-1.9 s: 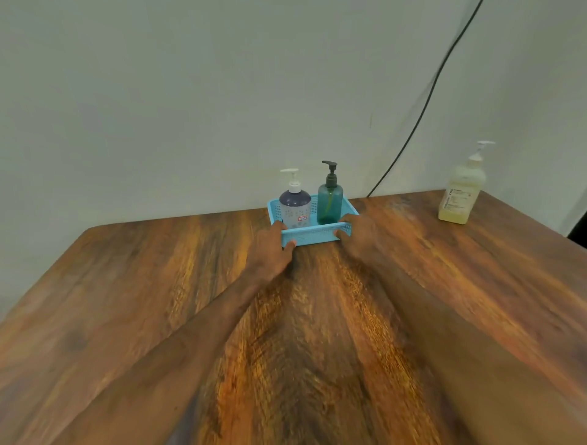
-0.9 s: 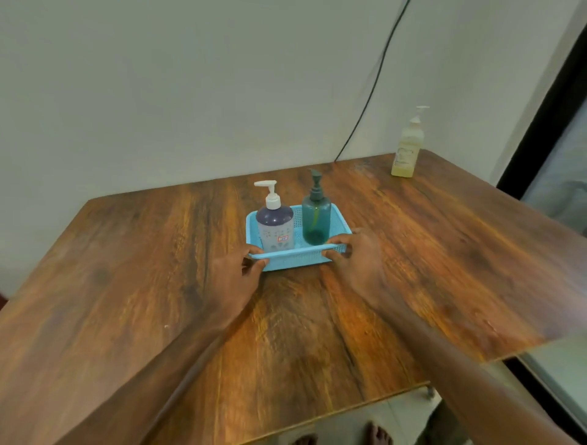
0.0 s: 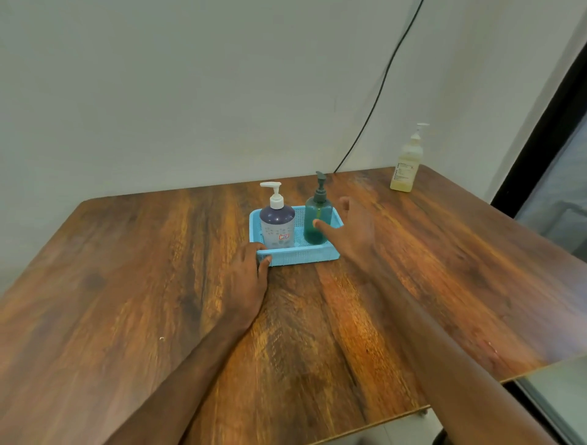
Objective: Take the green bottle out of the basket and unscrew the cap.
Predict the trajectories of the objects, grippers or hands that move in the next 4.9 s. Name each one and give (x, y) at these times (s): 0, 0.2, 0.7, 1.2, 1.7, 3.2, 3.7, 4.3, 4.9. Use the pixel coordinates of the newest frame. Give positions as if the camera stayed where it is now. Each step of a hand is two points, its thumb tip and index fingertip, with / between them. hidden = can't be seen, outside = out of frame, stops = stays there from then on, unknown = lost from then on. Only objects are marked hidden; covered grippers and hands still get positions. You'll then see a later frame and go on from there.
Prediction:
green translucent bottle: (317, 220) (315, 219) (322, 210) (332, 283) (323, 280) stops
green pump cap with yellow tube: (320, 192) (317, 191) (334, 177) (339, 250) (332, 251) stops
large white bottle: (407, 167) (407, 167) (407, 167) (407, 167) (407, 167) (407, 167) (415, 179) (427, 200) (406, 274)
white pump cap with tube: (417, 134) (417, 134) (417, 134) (417, 134) (417, 134) (417, 134) (427, 145) (441, 162) (414, 226)
left hand: (268, 257)/(259, 245) (267, 257)/(258, 246) (268, 256)/(258, 244) (266, 257)/(258, 243) (297, 316)/(294, 304) unknown
right hand: (318, 221)/(338, 205) (302, 223)/(325, 205) (311, 208)/(336, 192) (321, 288)/(348, 248) (349, 294)/(382, 249) unknown

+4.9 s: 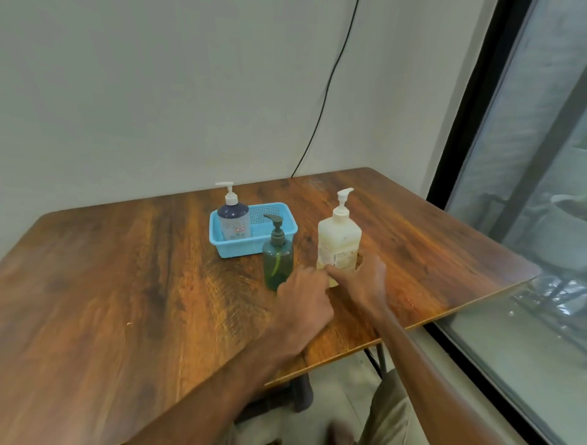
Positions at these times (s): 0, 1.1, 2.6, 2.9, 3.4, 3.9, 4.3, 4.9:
green translucent bottle: (278, 265) (286, 263) (277, 274) (270, 272) (275, 279) stops
green pump cap with yellow tube: (277, 235) (286, 235) (274, 246) (262, 246) (268, 248) (265, 248) (268, 247) (269, 244)
large white bottle: (338, 249) (309, 254) stops
left hand: (328, 285)/(327, 278) (302, 277)/(279, 249) (289, 293)/(281, 260) (284, 292)/(277, 257) (282, 295)/(281, 266) stops
right hand: (326, 270)/(344, 254) (305, 263)/(315, 246) (267, 251)/(277, 237) (257, 249)/(272, 240) (268, 254)/(273, 239) (257, 249)/(278, 239) (268, 252)/(278, 231) (267, 248)/(279, 225)

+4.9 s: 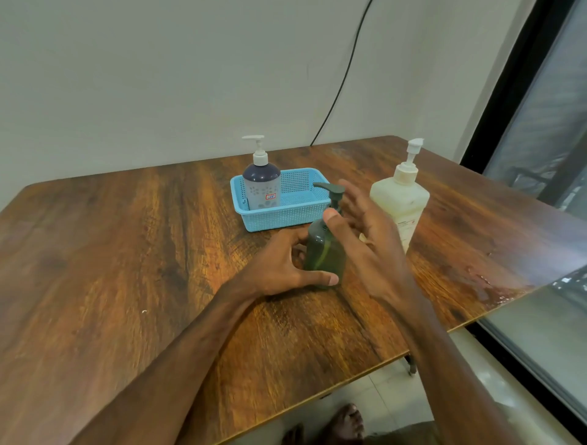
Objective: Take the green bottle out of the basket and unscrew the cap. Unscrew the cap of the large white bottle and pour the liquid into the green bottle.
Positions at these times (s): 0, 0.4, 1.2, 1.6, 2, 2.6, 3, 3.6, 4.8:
green pump cap with yellow tube: (334, 204) (331, 206) (329, 209) (332, 208) (336, 202) (335, 203) (362, 123) (362, 222) (382, 292)
left hand: (334, 275)/(334, 242) (335, 275)/(335, 241) (332, 274)/(330, 242) (334, 276)/(333, 242) (332, 275)/(334, 244) (333, 274)/(333, 243) (336, 276)/(335, 240) (329, 275)/(325, 237) (347, 235)/(321, 189)
right hand: (327, 210)/(336, 183) (320, 212)/(339, 198) (335, 218)/(331, 189) (315, 216)/(343, 201) (329, 207)/(349, 176) (336, 207)/(331, 185) (370, 121)/(370, 96) (353, 206)/(358, 187) (400, 234)/(432, 214)

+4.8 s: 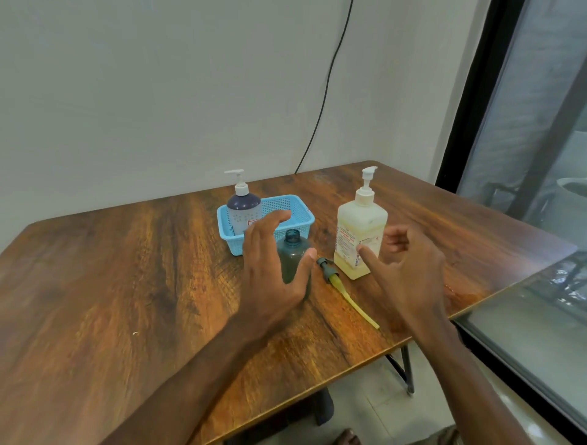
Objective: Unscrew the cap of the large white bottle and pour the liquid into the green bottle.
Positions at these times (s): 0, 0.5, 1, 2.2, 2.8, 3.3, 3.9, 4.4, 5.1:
large white bottle: (360, 238) (367, 241) stops
left hand: (313, 252)/(288, 214) (376, 257)/(349, 213) (391, 242)/(360, 210) (389, 244)/(357, 208) (388, 242)/(359, 210) (386, 243)/(357, 208) (388, 242)/(358, 210) stops
right hand: (361, 249)/(388, 230) (352, 250)/(368, 239) (395, 210)/(392, 196) (361, 202)/(385, 188) (373, 202)/(370, 185) (370, 201)/(381, 181) (374, 205)/(382, 178) (369, 203)/(378, 178) (379, 200)/(382, 174)

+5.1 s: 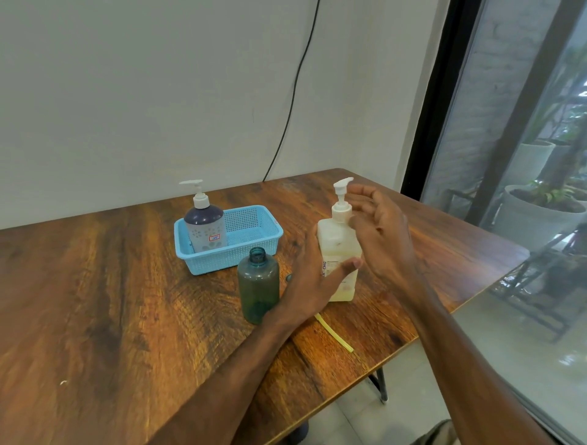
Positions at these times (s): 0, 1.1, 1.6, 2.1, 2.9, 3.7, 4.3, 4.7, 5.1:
white pump cap with tube: (341, 206) (342, 207) (355, 167) (357, 164) (390, 188) (363, 276) (373, 302) stops
left hand: (363, 258)/(330, 223) (358, 259)/(329, 224) (357, 259)/(326, 222) (359, 260)/(326, 222) (359, 259)/(326, 219) (361, 261)/(328, 218) (346, 263)/(315, 210) (296, 297)/(286, 262) (289, 296)/(250, 249)
right hand: (350, 214)/(352, 186) (334, 216)/(351, 187) (351, 170)/(358, 151) (349, 167)/(365, 146) (380, 178)/(388, 175) (358, 245)/(356, 255) (343, 278)/(352, 230) (311, 266)/(356, 226) (311, 264)/(349, 224)

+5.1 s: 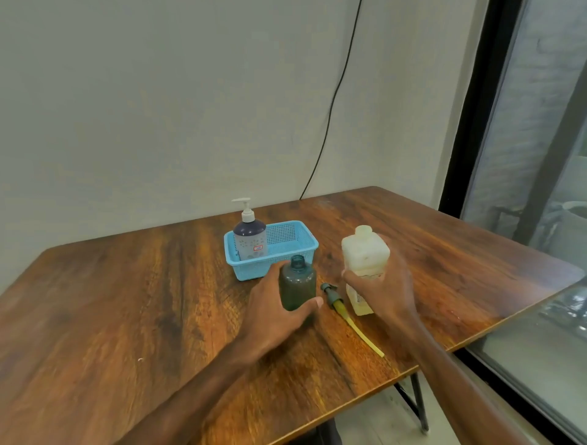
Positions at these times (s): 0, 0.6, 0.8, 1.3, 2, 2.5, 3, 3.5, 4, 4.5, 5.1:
green translucent bottle: (298, 287) (315, 298) stops
left hand: (324, 300)/(289, 258) (335, 313)/(319, 262) stops
right hand: (345, 273)/(381, 237) (349, 304)/(364, 250) (357, 307)/(370, 248) (354, 314)/(363, 251) (353, 311)/(360, 246) (356, 302)/(354, 233) (353, 302)/(352, 234) (359, 302)/(355, 234) (360, 301)/(354, 233) stops

